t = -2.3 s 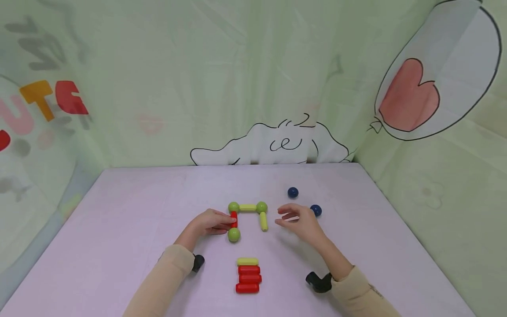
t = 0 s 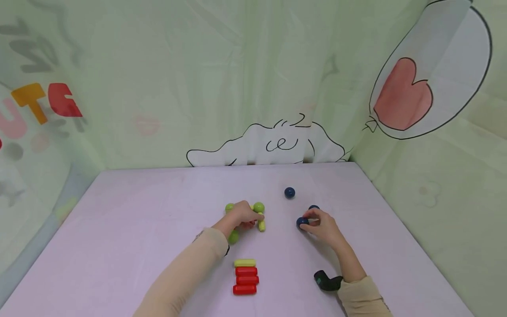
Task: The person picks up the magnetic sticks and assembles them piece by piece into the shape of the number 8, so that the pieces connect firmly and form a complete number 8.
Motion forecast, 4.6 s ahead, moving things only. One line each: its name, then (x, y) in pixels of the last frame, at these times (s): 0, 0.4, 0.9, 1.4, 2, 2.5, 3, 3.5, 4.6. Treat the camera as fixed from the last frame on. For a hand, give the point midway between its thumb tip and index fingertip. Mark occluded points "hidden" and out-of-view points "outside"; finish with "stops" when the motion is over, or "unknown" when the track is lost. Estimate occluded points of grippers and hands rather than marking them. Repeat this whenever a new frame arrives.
dark blue magnetic ball: (302, 224) (299, 226) (289, 230) (275, 236) (265, 236) stops
left hand: (271, 220) (270, 221) (271, 219) (271, 218) (272, 219) (270, 219) (252, 217) (243, 233) (245, 236)
right hand: (314, 221) (311, 223) (301, 227) (287, 232) (277, 234) (276, 232) (277, 232) (276, 232) (259, 252)

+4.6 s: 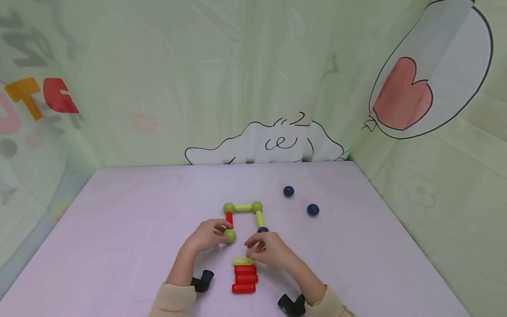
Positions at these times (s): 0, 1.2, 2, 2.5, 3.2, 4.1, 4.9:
yellow magnetic stick: (243, 262) (244, 260) (246, 234) (246, 236) (245, 237) (246, 235) (244, 231)
right hand: (258, 251) (257, 261) (258, 235) (258, 236) (274, 234) (273, 232) (274, 226)

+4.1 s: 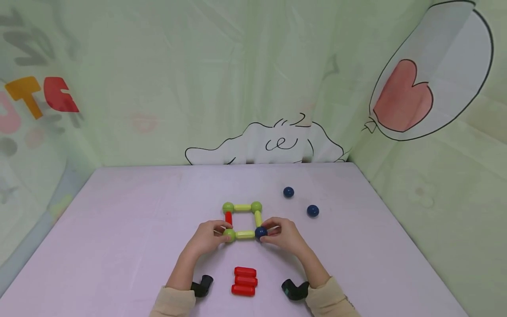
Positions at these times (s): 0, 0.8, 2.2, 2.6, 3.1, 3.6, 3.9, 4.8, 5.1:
red magnetic stick: (245, 272) (245, 272) (245, 271) (243, 263) (236, 252) (230, 246) stops
left hand: (243, 234) (242, 229) (244, 228) (244, 228) (244, 227) (243, 226) (243, 227) (243, 246) (243, 247)
right hand: (273, 232) (274, 227) (259, 271) (256, 264) (248, 253) (242, 245) (243, 244) (247, 246) (260, 233)

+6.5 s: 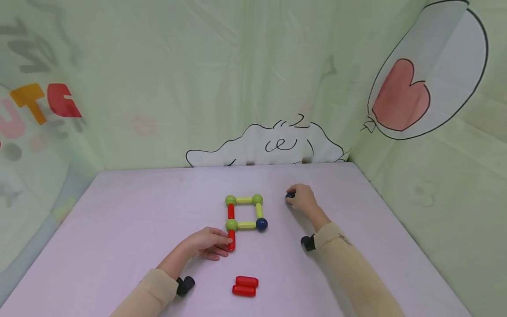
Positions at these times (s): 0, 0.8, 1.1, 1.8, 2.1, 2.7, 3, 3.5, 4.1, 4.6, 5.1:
dark blue magnetic ball: (290, 195) (281, 222) (272, 236) (245, 254) (237, 255) (234, 252) stops
red magnetic stick: (247, 282) (247, 282) (247, 282) (247, 282) (247, 282) (247, 282) (247, 282) (246, 281) (247, 281) (253, 270) (254, 258)
right hand: (298, 195) (291, 221) (282, 234) (256, 253) (249, 254) (250, 254) (253, 266) (260, 280) (262, 282) (267, 271) (268, 258)

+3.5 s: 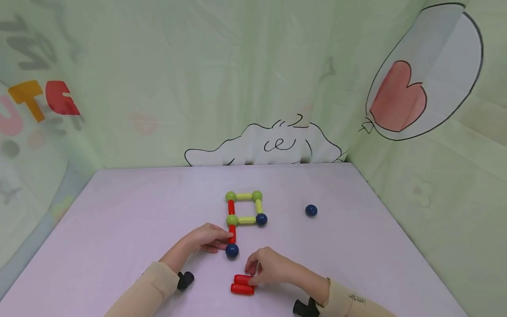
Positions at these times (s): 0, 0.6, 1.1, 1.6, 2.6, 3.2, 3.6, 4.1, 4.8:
red magnetic stick: (245, 280) (245, 279) (251, 269) (253, 257) (248, 250) stops
left hand: (243, 237) (243, 236) (242, 240) (242, 241) (242, 241) (242, 243) (253, 248) stops
right hand: (258, 278) (260, 280) (265, 269) (266, 257) (262, 249) (263, 249) (263, 248) (265, 250) (250, 291)

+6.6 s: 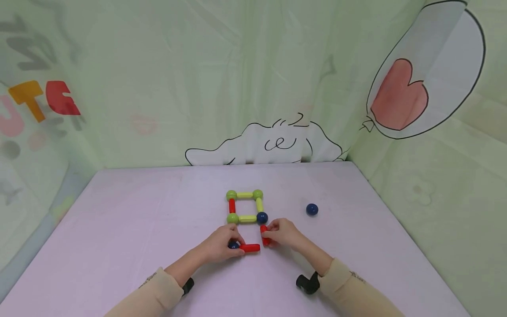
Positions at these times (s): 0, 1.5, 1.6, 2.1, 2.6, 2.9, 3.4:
dark blue magnetic ball: (312, 210) (312, 210) (312, 210) (312, 210) (310, 211) (304, 218) (290, 234)
right hand: (277, 233) (299, 214) (304, 211) (322, 204) (320, 209) (315, 215) (300, 231)

